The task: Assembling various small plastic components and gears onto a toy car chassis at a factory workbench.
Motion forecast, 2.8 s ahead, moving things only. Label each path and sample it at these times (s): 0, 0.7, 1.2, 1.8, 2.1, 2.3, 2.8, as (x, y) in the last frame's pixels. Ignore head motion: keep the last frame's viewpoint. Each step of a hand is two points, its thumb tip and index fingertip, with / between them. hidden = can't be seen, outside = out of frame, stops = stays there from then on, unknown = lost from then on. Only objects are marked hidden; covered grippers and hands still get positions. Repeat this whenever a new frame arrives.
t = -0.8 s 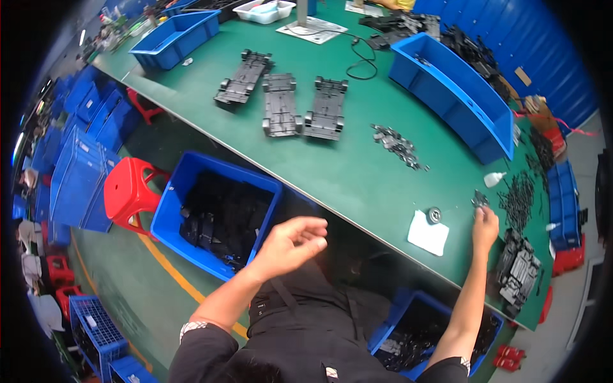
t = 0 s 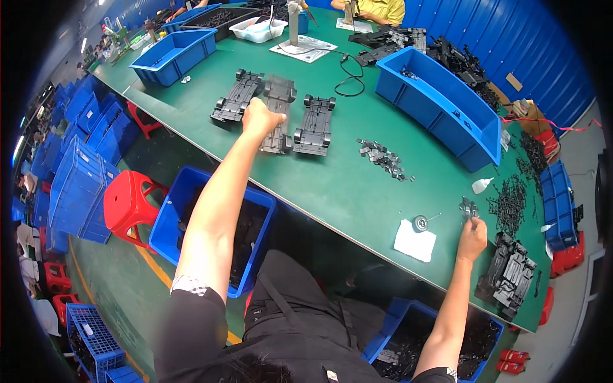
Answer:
black toy car chassis: (276, 115) (286, 206) (324, 241) (354, 285) (349, 301) (342, 284) (339, 241)
small black plastic clip: hidden hidden (477, 245) (422, 270) (395, 271) (404, 264) (380, 266)
left hand: (283, 117)/(261, 106) (261, 189)/(322, 195) (304, 240)/(353, 237) (341, 303)/(357, 302) (348, 299)/(359, 305) (315, 234)/(356, 265) (344, 262)/(345, 237)
right hand: (471, 221)/(474, 220) (480, 221)/(482, 217) (476, 249)/(479, 244) (421, 275)/(427, 266) (397, 275)/(403, 266) (403, 269)/(409, 262) (383, 274)/(389, 267)

